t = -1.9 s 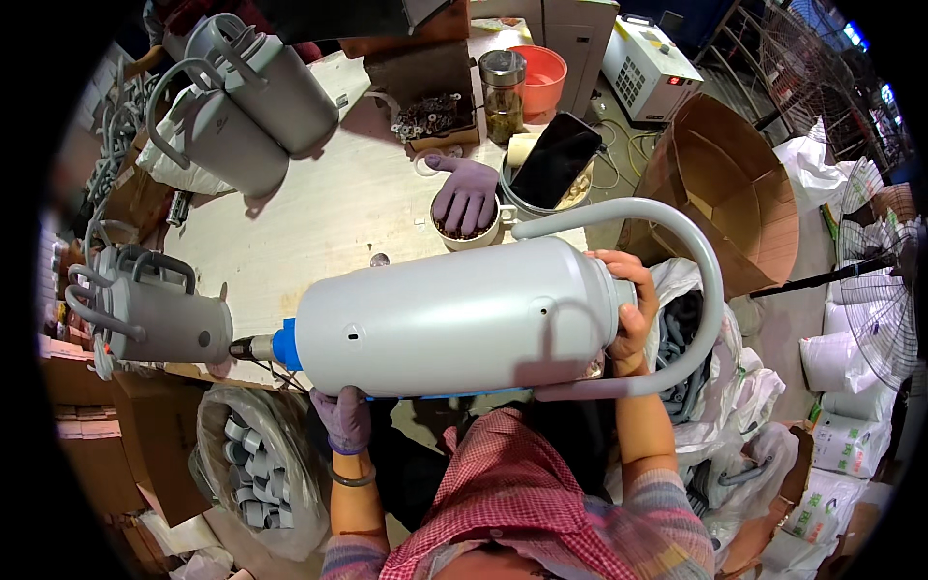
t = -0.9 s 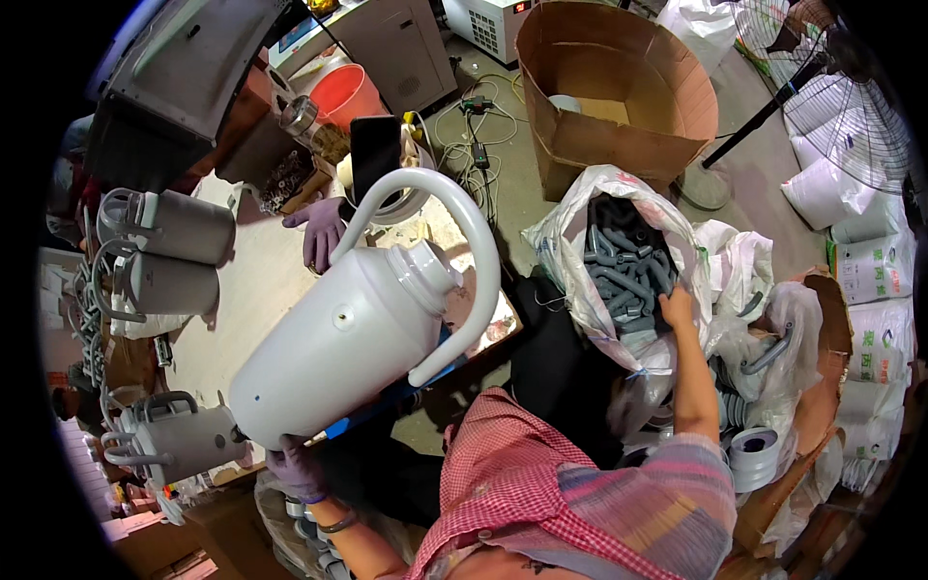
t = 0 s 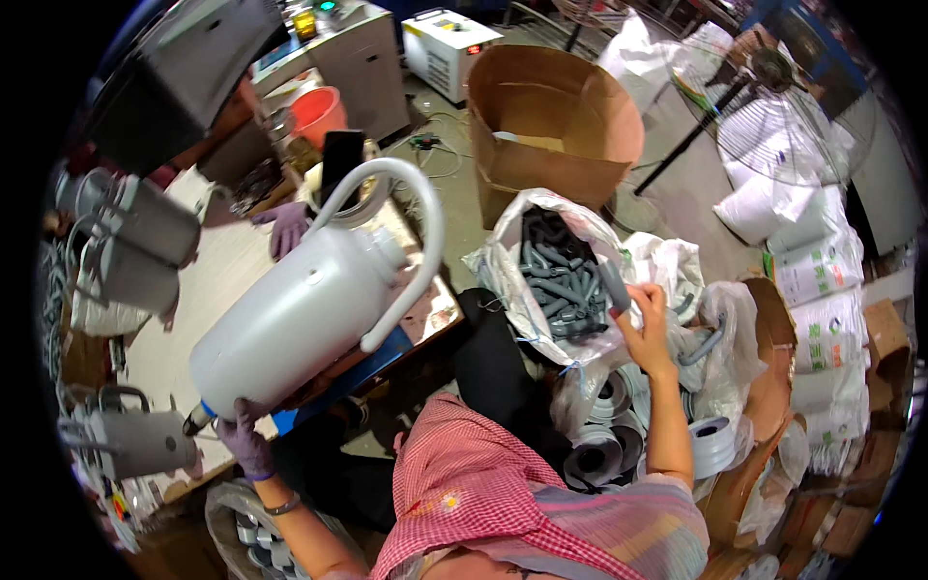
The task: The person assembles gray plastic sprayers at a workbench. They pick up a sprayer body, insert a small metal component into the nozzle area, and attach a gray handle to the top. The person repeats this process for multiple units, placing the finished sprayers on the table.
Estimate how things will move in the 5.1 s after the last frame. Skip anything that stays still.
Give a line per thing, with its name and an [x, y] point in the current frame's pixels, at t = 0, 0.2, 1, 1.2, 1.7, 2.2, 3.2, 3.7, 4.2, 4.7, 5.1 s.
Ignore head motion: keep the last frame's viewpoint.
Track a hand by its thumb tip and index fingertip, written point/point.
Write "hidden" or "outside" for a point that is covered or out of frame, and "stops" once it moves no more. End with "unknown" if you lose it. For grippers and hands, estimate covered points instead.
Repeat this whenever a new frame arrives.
gray plastic flask body with loop handle: [290, 319] [306, 312] [273, 340] [272, 338] [262, 341] [260, 337] [274, 342] [270, 343] [464, 287] [487, 274] [492, 286]
dark gray side handle: [615, 286] [655, 293] [220, 220] [220, 243] [224, 278] [231, 280] [234, 295] [215, 261] [488, 203] [534, 205] [539, 222]
left hand: [239, 401]/[234, 392] [250, 390]/[249, 383] [259, 383]/[256, 373] [261, 381]/[259, 373] [263, 386]/[260, 377] [265, 386]/[260, 377] [281, 386]/[274, 370] [228, 428]/[210, 412] [321, 356]/[317, 347] [284, 369]/[279, 365] [289, 376]/[279, 374]
right hand: [624, 311]/[629, 286] [657, 309]/[654, 291] [237, 233]/[233, 206] [234, 256]/[224, 227] [243, 285]/[222, 258] [248, 284]/[234, 254] [249, 299]/[238, 271] [217, 279]/[217, 247] [494, 219]/[482, 185] [541, 224]/[535, 191] [545, 236]/[537, 206]

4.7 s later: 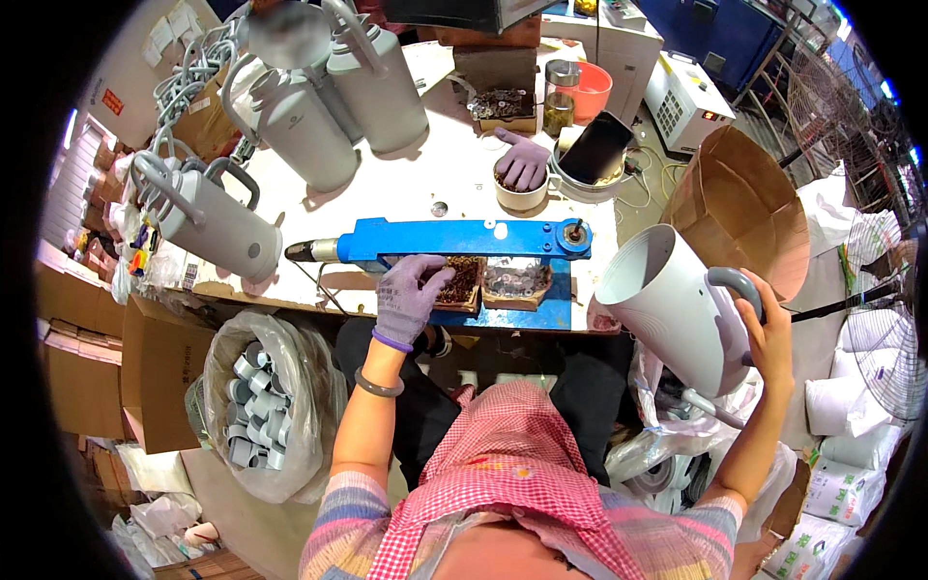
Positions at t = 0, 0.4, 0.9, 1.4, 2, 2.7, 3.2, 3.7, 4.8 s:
gray plastic flask body with loop handle: [677, 312] [670, 323] [662, 310] [658, 287] [655, 300] [659, 277] [661, 287] [652, 259] [606, 243]
dark gray side handle: [741, 286] [733, 299] [725, 296] [717, 280] [720, 286] [718, 259] [716, 267] [684, 209] [612, 204]
left hand: [449, 270]/[444, 262] [444, 278]/[432, 270] [579, 228]/[579, 216] [584, 236]/[586, 212] [495, 255]/[491, 238] [578, 232]/[577, 215] [570, 239]/[586, 219] [547, 236]/[552, 205] [548, 230]/[547, 246]
right hand: [740, 302]/[746, 275] [731, 312]/[737, 287] [724, 313]/[731, 291] [718, 294]/[721, 278] [720, 300]/[726, 285] [718, 272]/[723, 261] [719, 277]/[724, 269] [691, 221]/[701, 220] [607, 207]/[645, 213]

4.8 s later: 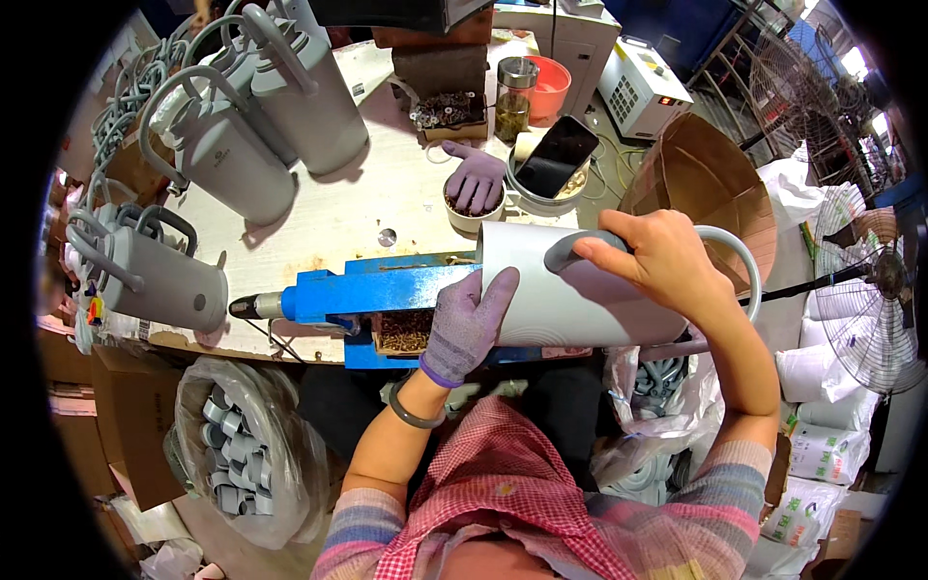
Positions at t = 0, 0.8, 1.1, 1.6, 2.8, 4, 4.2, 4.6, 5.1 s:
gray plastic flask body with loop handle: [580, 287] [545, 269] [542, 272] [558, 280] [506, 417] [421, 521] [355, 469] [294, 513] [172, 362]
dark gray side handle: [587, 244] [598, 266] [594, 265] [593, 257] [475, 313] [390, 468] [241, 391] [233, 496] [173, 291]
round gray base cap: hidden hidden hidden hidden [632, 458] [567, 511] [532, 376] [429, 420] [232, 376]
left hand: [514, 275]/[512, 287] [525, 306]/[530, 287] [527, 296]/[529, 284] [527, 281]/[535, 274] [405, 416]/[412, 393] [292, 451]/[311, 453] [228, 487]/[231, 460] [199, 549]/[186, 525] [100, 317]/[100, 319]
right hand: [583, 252]/[623, 249] [602, 271]/[629, 261] [591, 278]/[627, 257] [585, 267]/[625, 252] [599, 479]/[619, 459] [558, 576]/[556, 576] [504, 483]/[521, 429] [452, 378]/[378, 330] [363, 396]/[341, 357]

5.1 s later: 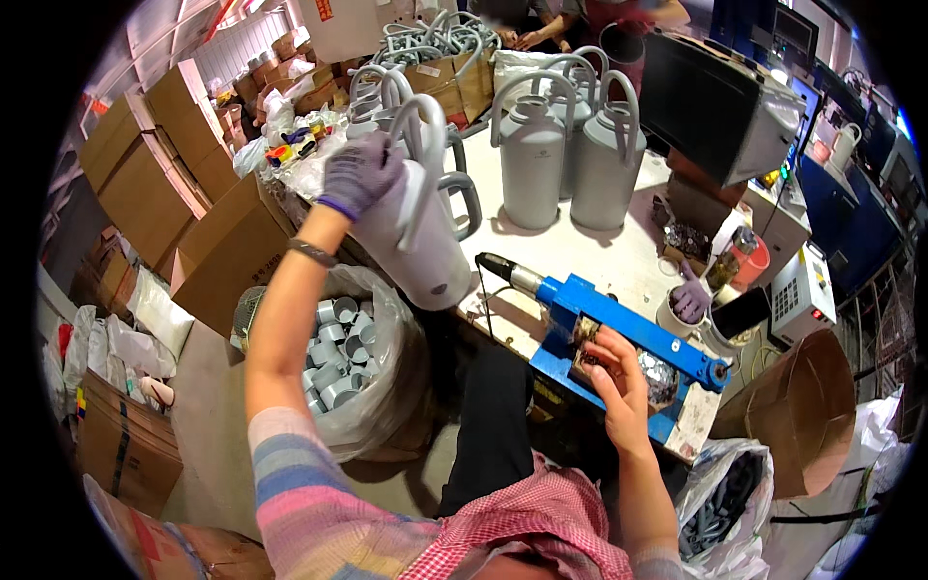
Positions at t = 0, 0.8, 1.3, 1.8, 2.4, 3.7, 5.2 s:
gray plastic flask body with loop handle: [413, 239] [423, 217] [360, 224] [381, 189] [387, 197] stops
dark gray side handle: [468, 200] [425, 192] [405, 189] [424, 160] [430, 165] stops
round gray base cap: [445, 294] [414, 286] [401, 283] [411, 251] stops
gray plastic flask with dark side handle: [406, 142] [396, 125] [434, 167] [464, 141] [458, 146] stops
gray plastic flask body with loop handle: [531, 168] [531, 168] [531, 168] [531, 168] [506, 150] [679, 514] [709, 502]
left hand: [398, 150]/[386, 151] [464, 274]/[396, 245] [389, 265]/[335, 250] [404, 229]/[353, 212] [403, 248]/[363, 243] [597, 401]/[612, 383] [725, 368]/[726, 361]
right hand: [594, 371]/[598, 337] [399, 143]/[409, 112] [428, 207]/[464, 174] [467, 168]/[496, 148] [538, 82]/[568, 84] [752, 569]/[779, 531] [756, 562]/[761, 549]

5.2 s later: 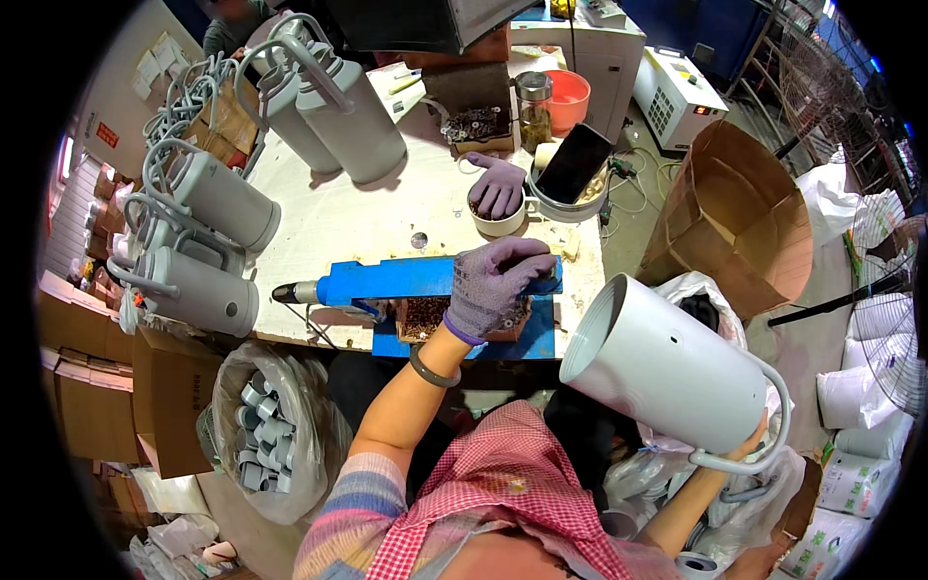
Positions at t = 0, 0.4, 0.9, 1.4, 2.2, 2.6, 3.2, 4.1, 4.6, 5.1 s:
gray plastic flask body with loop handle: [670, 365] [672, 355] [689, 336] [686, 351] [677, 335] [572, 279] [473, 271] [688, 312] [687, 336] [724, 307]
left hand: [545, 262]/[546, 250] [546, 262]/[549, 253] [555, 273]/[552, 246] [461, 298]/[459, 288] [547, 274]/[545, 238] [451, 302]/[452, 288] [362, 291]/[372, 284] [381, 314]/[391, 291] [554, 351]/[561, 325] [550, 309]/[564, 301]
right hand: [756, 416]/[756, 398] [769, 404]/[761, 382] [779, 404]/[771, 382] [777, 412]/[769, 392] [780, 372]/[780, 351] [726, 264]/[709, 246] [617, 260]/[613, 239] [778, 320]/[766, 299] [841, 360]/[836, 328] [843, 343]/[845, 316]

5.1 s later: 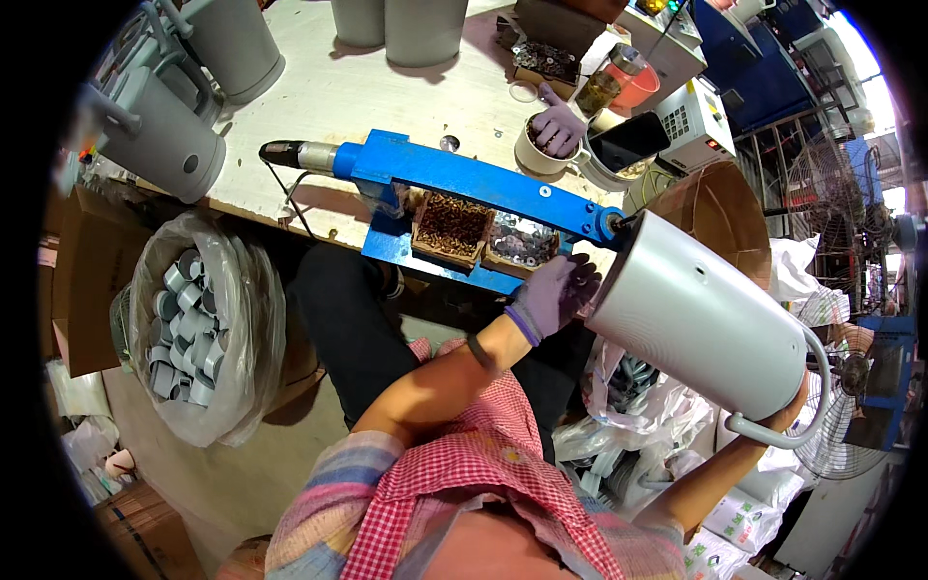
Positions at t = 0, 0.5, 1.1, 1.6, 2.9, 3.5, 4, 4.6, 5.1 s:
gray plastic flask body with loop handle: [699, 316] [692, 319] [665, 325] [648, 331] [638, 323] [639, 327] [659, 284] [552, 200] [550, 197]
left hand: [569, 261]/[585, 259] [492, 226]/[505, 224] [573, 185]/[576, 184] [628, 222]/[623, 212] [620, 207]/[630, 190] [619, 227]/[638, 208] [589, 244]/[591, 187] [419, 176]/[421, 197] [418, 178]/[419, 189]
right hand: [798, 381]/[802, 362] [768, 398]/[764, 377] [734, 402]/[730, 385] [723, 398]/[719, 383] [710, 399]/[706, 383] [712, 400]/[709, 384] [761, 334]/[749, 318] [667, 242]/[661, 222] [667, 247]/[661, 226]

